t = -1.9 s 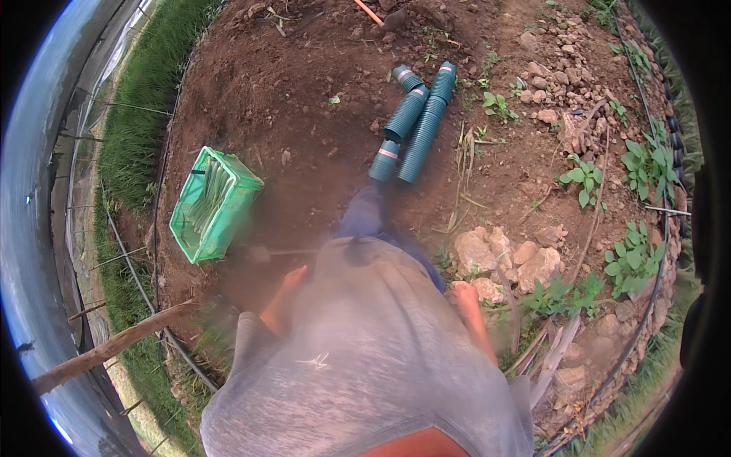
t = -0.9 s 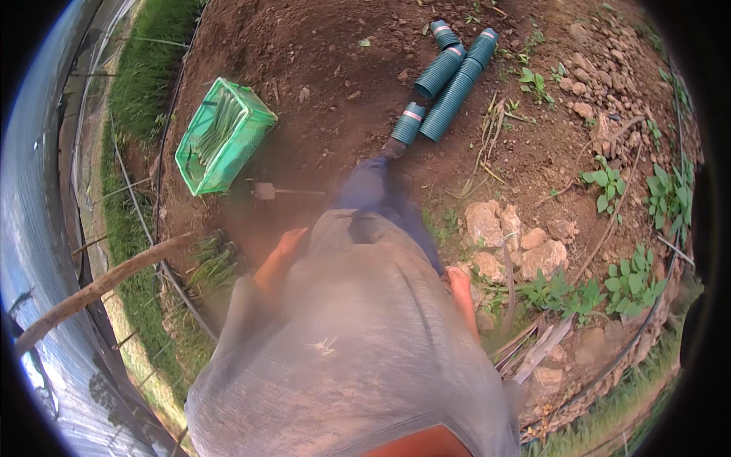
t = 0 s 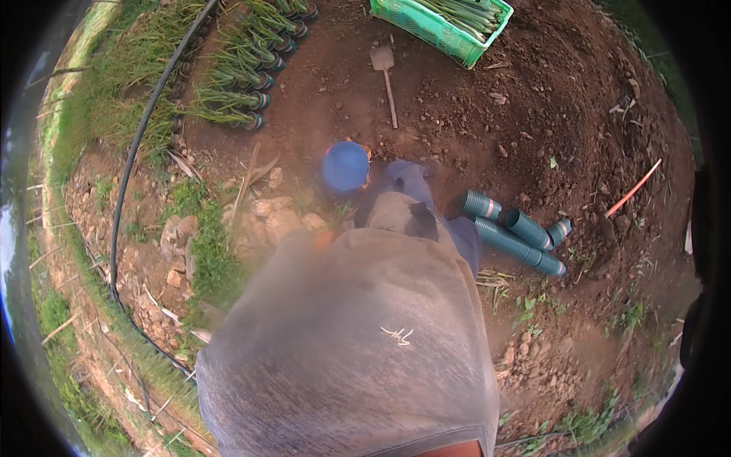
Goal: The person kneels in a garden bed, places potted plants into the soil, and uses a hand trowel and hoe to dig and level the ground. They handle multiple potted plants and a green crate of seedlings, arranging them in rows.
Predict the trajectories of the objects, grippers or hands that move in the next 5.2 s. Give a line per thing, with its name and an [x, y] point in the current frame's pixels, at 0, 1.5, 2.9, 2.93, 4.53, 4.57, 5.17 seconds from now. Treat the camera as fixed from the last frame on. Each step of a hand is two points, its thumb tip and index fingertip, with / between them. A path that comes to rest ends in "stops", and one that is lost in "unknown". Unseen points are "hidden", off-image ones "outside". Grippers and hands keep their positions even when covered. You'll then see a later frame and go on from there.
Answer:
left hand: [326, 229]/[325, 231] [359, 168]/[385, 171] [492, 179]/[480, 174] [494, 182]/[482, 178] [551, 255]/[537, 246] [555, 255]/[542, 247] [625, 237]/[615, 232]
right hand: [464, 309]/[456, 311] [391, 220]/[404, 187] [446, 344]/[440, 338] [436, 342]/[431, 336] [547, 362]/[545, 358] [553, 360]/[550, 355] [656, 297]/[654, 293]

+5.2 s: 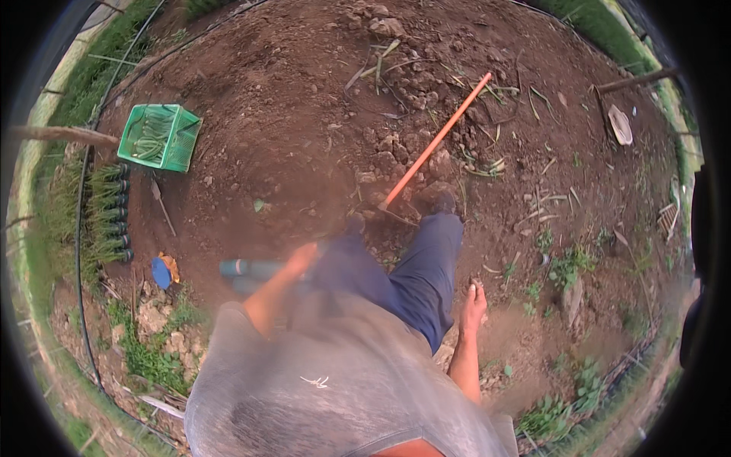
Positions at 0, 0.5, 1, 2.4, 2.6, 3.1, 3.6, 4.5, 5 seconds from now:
orange-handled hoe: [437, 139] [437, 139] [424, 161] [324, 263] [338, 268] [294, 247] [217, 236] [155, 203] [163, 200]
left hand: [315, 246]/[315, 243] [369, 263]/[355, 262] [380, 266]/[367, 260] [301, 265]/[308, 265] [297, 280]/[304, 282] [234, 294]/[241, 296] [167, 255]/[174, 256] [146, 198]/[153, 200] [152, 197]/[154, 200]
right hand: [472, 287]/[471, 280] [450, 198]/[447, 191] [419, 187]/[408, 180] [369, 271]/[340, 243] [454, 240]/[430, 212] [436, 90]/[425, 81] [362, 122]/[366, 105] [145, 229]/[148, 216] [143, 243]/[146, 227]

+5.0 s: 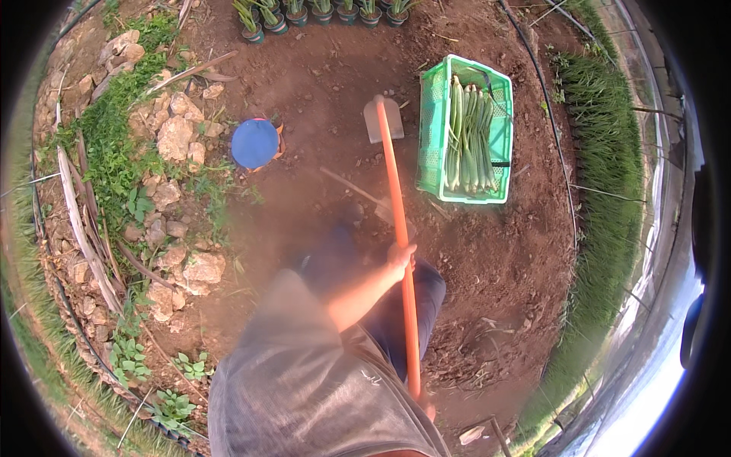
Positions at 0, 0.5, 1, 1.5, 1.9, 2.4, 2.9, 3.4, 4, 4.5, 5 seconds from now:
orange-handled hoe: [400, 226] [351, 149] [382, 215] [355, 184] [323, 161] [356, 225] [336, 182] [335, 244] [333, 184] [364, 235] [342, 232]
left hand: [416, 245]/[411, 247] [362, 154]/[360, 156] [411, 259]/[408, 260] [374, 195]/[369, 200] [332, 167]/[332, 169] [377, 257]/[377, 260] [351, 197]/[352, 201] [364, 265]/[362, 268] [350, 198]/[350, 201] [390, 273]/[387, 272] [365, 253]/[365, 255]
right hand: [404, 395]/[419, 389] [373, 251]/[385, 244] [425, 362]/[434, 355] [395, 319]/[406, 307] [353, 278]/[363, 270] [408, 365]/[418, 360] [386, 316]/[395, 304] [410, 371]/[419, 364] [375, 319]/[386, 307] [409, 379]/[418, 367] [400, 366]/[409, 358]

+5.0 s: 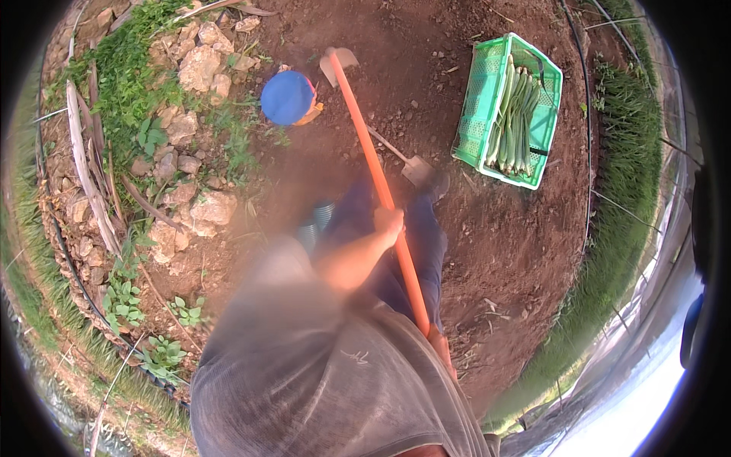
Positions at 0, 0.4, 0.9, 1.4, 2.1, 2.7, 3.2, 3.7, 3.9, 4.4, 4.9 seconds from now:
orange-handled hoe: [380, 185] [382, 179] [399, 206] [396, 121] [429, 145] [436, 149] [465, 138] [481, 102] [486, 148] [457, 208] [463, 129]
left hand: [399, 212]/[398, 213] [402, 209]/[400, 210] [414, 248]/[413, 251] [405, 132]/[405, 137] [437, 180]/[433, 179] [446, 170]/[435, 166] [477, 172]/[468, 169] [478, 119]/[466, 114] [482, 146]/[475, 138] [461, 237]/[459, 237] [466, 134]/[462, 135]
right hand: [420, 337]/[429, 330] [421, 333]/[430, 324] [418, 361]/[428, 356] [418, 267]/[427, 259] [438, 306]/[448, 298] [450, 314]/[457, 309] [466, 309]/[476, 304] [481, 231]/[487, 227] [475, 292]/[481, 287] [440, 373]/[449, 370] [458, 289]/[468, 284]

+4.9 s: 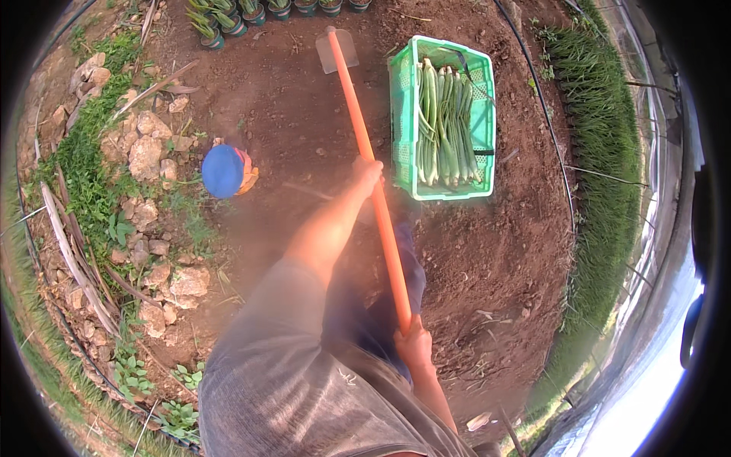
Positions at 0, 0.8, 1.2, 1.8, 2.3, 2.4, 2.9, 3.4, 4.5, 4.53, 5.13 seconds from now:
orange-handled hoe: [370, 168] [393, 221] [295, 156] [267, 187] [290, 229] [293, 235] [262, 222] [224, 173] [244, 241] [246, 242] [269, 278]
left hand: [381, 168]/[378, 170] [410, 241]/[404, 238] [326, 169]/[318, 172] [306, 222]/[298, 215] [332, 252]/[324, 245] [332, 251]/[326, 246] [290, 241]/[289, 242] [243, 178]/[246, 183] [265, 259]/[265, 263] [268, 263]/[268, 268] [295, 290]/[295, 291]
right hand: [399, 333]/[411, 326] [435, 384]/[444, 379] [360, 284]/[372, 271] [326, 307]/[337, 295] [353, 363]/[371, 351] [357, 377]/[375, 365] [298, 372]/[312, 368] [238, 310]/[250, 304] [274, 389]/[286, 387] [276, 391]/[289, 389] [339, 413]/[348, 409]

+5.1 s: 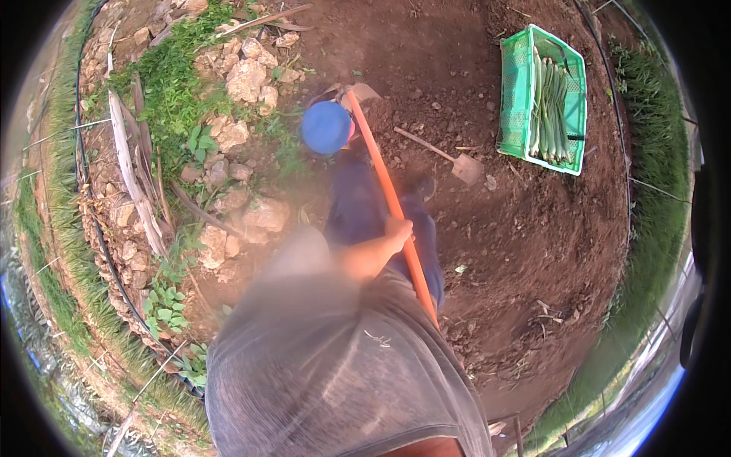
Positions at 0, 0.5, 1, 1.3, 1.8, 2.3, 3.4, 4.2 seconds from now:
orange-handled hoe: [392, 201] [401, 183] [379, 169] [384, 146] [419, 200] [417, 133] [404, 187] [385, 173]
left hand: [409, 223]/[408, 223] [411, 186]/[410, 191] [395, 181]/[392, 184] [394, 148]/[392, 149] [426, 247]/[418, 242] [422, 136]/[414, 130] [413, 190]/[412, 192] [394, 170]/[393, 172]
right hand: [438, 361]/[447, 357] [431, 323]/[438, 320] [389, 316]/[400, 310] [380, 284]/[395, 276] [408, 366]/[418, 361] [404, 262]/[419, 261] [407, 340]/[418, 338] [406, 323]/[419, 315]

